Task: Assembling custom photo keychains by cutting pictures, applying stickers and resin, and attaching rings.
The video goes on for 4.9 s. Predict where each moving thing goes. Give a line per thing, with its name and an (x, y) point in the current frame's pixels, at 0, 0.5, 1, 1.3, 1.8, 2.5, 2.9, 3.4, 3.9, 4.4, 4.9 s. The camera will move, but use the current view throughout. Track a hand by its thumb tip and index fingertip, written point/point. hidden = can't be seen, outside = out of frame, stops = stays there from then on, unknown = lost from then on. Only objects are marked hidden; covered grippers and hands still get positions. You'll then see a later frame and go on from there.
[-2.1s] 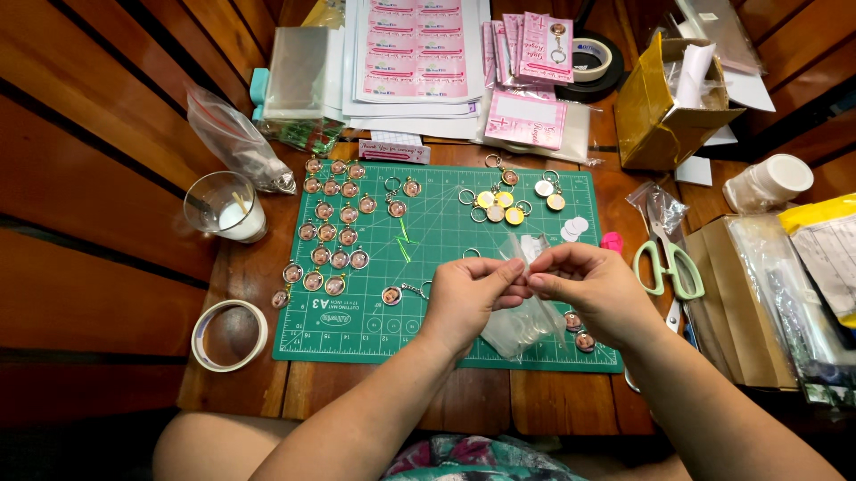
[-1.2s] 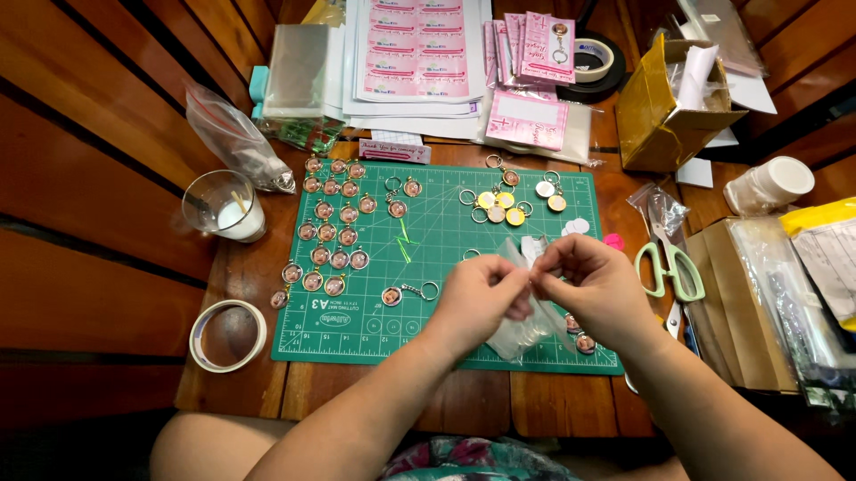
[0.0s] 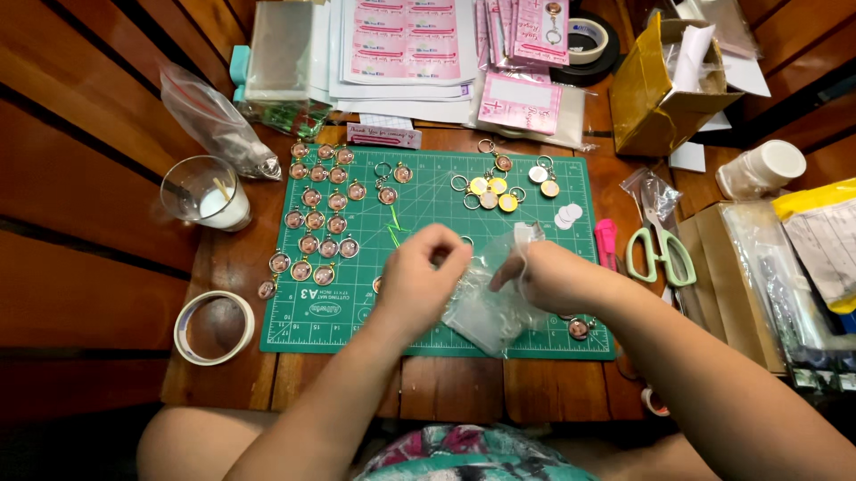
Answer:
large clear zip bag: (492, 294) (503, 283) (494, 267) (493, 264) (504, 248) (505, 253) (515, 266) (853, 94) (790, 91) (763, 120) (726, 126)
small clear packet of domes: hidden hidden hidden hidden hidden hidden hidden hidden hidden outside (705, 158)
left hand: (470, 253)/(465, 262) (455, 279)/(440, 250) (487, 304)/(468, 277) (481, 289)/(464, 271) (438, 250)/(464, 260) (459, 288)/(449, 255) (463, 294)/(460, 269) (424, 279)/(425, 265) (422, 283)/(425, 272) (418, 279)/(421, 269) (459, 267)/(460, 259)
right hand: (528, 290)/(499, 298) (507, 310)/(501, 269) (515, 305)/(508, 265) (511, 293)/(514, 281) (545, 242)/(542, 255) (555, 248)/(553, 262) (556, 256)/(554, 267) outside (838, 66)/(824, 75) outside (742, 125)/(733, 123)

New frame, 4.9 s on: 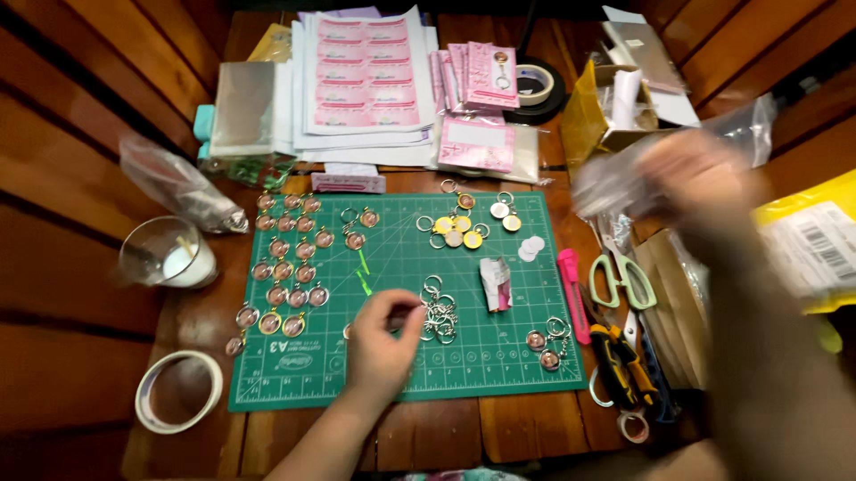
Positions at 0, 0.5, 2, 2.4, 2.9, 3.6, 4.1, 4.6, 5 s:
large clear zip bag: (655, 163) (698, 152) stops
small clear packet of domes: (645, 188) (443, 317) (421, 275) (420, 267) stops
left hand: (421, 312)/(422, 303) (439, 314)/(440, 313) (416, 258)/(422, 269) (420, 263)/(422, 267) (418, 263)/(422, 266) stops
right hand: (666, 163)/(659, 161) (450, 306)/(448, 316) (425, 271)/(420, 270) (424, 274)/(420, 272) (427, 275)/(423, 270) (424, 275)/(423, 270) (425, 275)/(421, 272) (428, 275)/(426, 278) (431, 270)/(431, 278)

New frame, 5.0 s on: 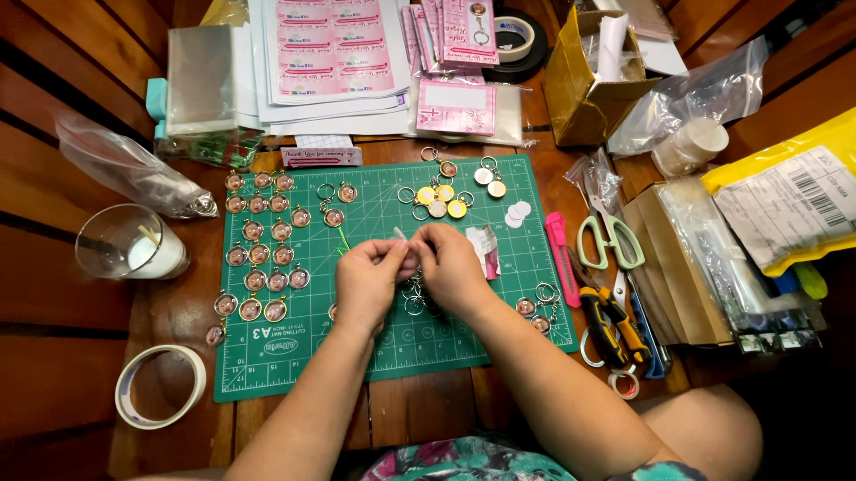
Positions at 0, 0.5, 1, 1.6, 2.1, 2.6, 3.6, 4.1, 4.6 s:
small clear packet of domes: (403, 239) (416, 244) (407, 257) (411, 262) (414, 263) (413, 250) (406, 251) (407, 254) (395, 259)
left hand: (403, 242)/(406, 244) (411, 255)/(405, 276) (398, 260)/(393, 277) (401, 265)/(396, 282) (404, 264)/(405, 279) (409, 258)/(414, 272) (396, 246)/(390, 230) (401, 251)/(397, 244) (392, 257)/(385, 248)
right hand: (416, 242)/(416, 250) (432, 233)/(431, 234) (552, 168)/(544, 149) (600, 184)/(612, 166) (585, 163)/(593, 146) (423, 263)/(424, 265) (415, 258)/(411, 246) (422, 250)/(411, 243) (406, 268)/(402, 246)

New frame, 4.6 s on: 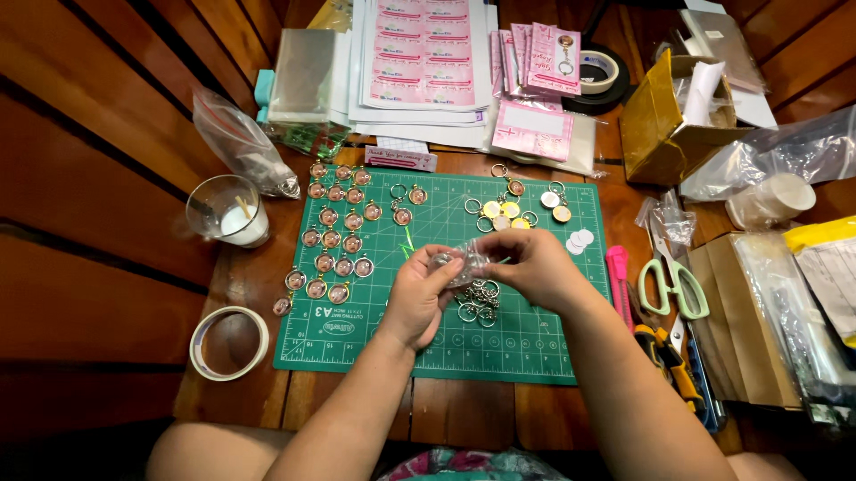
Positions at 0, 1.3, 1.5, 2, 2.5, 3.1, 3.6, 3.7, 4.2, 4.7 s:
large clear zip bag: (769, 154) (769, 154) (769, 154) (769, 154) (769, 154) (769, 154) (772, 155) (762, 164) (764, 167) (732, 176)
small clear packet of domes: (461, 265) (224, 281) stops
small empty clear wrapper: (665, 220) (665, 220) (665, 220) (664, 217) outside outside hidden hidden hidden hidden
left hand: (459, 262)/(453, 252) (207, 269)/(211, 262) (203, 264)/(202, 259) (214, 264)/(199, 252) (195, 268)/(183, 257) (202, 268)/(193, 258) (202, 270)/(197, 262) (201, 268)/(195, 262) (197, 268)/(196, 264) (392, 319)/(379, 292)
right hand: (472, 274)/(471, 253) (736, 192)/(735, 234) (697, 205)/(699, 192) (687, 206)/(686, 200) outside outside (847, 144)/outside (823, 161)/(836, 152) (847, 105)/outside (597, 236)/(578, 233)

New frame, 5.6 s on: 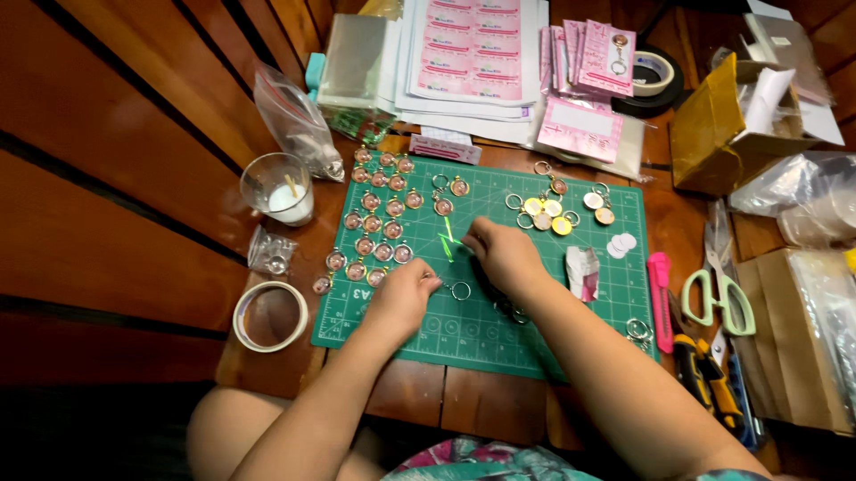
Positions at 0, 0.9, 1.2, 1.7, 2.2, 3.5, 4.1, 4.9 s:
round photo keychain with ring: (431, 283) hidden hidden hidden hidden (354, 200) (346, 199) (347, 196)
clear round dome: (471, 246) hidden hidden hidden hidden hidden (451, 253) (451, 253)
thin glue applicator stick: hidden (283, 190) hidden hidden hidden (272, 178) (333, 177) (334, 182)
left hand: (437, 281)/(431, 283) (430, 254)/(430, 255) (409, 281)/(403, 266) (415, 242)/(413, 240) (404, 237)/(404, 242) (339, 205)/(346, 200) stops
right hand: (463, 241)/(474, 242) (296, 171)/(293, 178) (283, 175)/(292, 183) (272, 173)/(279, 186) (260, 181)/(253, 181) (275, 164)/(272, 153) (343, 169)/(338, 158) (341, 179)/(338, 170)

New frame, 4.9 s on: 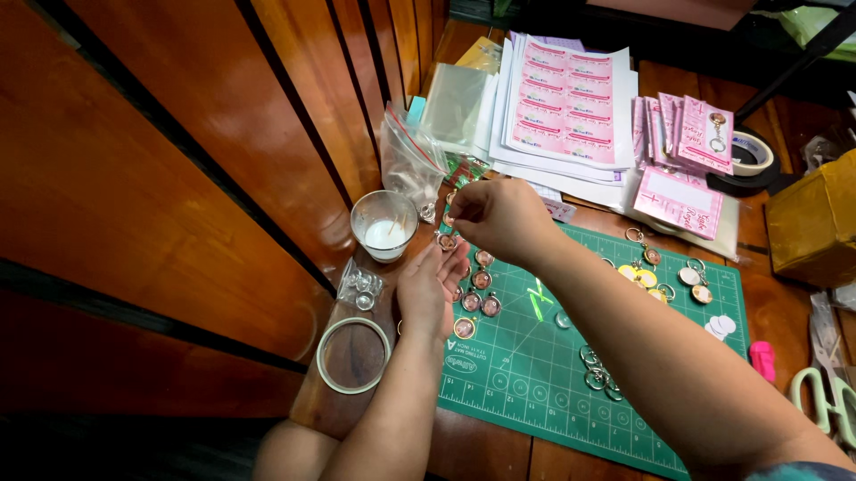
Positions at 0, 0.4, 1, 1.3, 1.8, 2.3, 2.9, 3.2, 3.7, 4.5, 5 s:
round photo keychain with ring: (447, 242) (445, 243) (446, 251) (455, 264) (459, 256) (457, 257) stops
thin glue applicator stick: (451, 230) (449, 229) (453, 228) (461, 231) (466, 237) (464, 244) (462, 244) (440, 205) (448, 205) (462, 205) (456, 243)
right hand: (458, 228)/(456, 219) (458, 225)/(456, 216) (465, 221)/(464, 210) (473, 224)/(471, 214) (481, 231)/(476, 222) (473, 241)/(470, 233) (470, 244)/(465, 235) (450, 206)/(449, 196) (381, 216)/(373, 212) (470, 208)/(466, 195) (467, 243)/(463, 235)

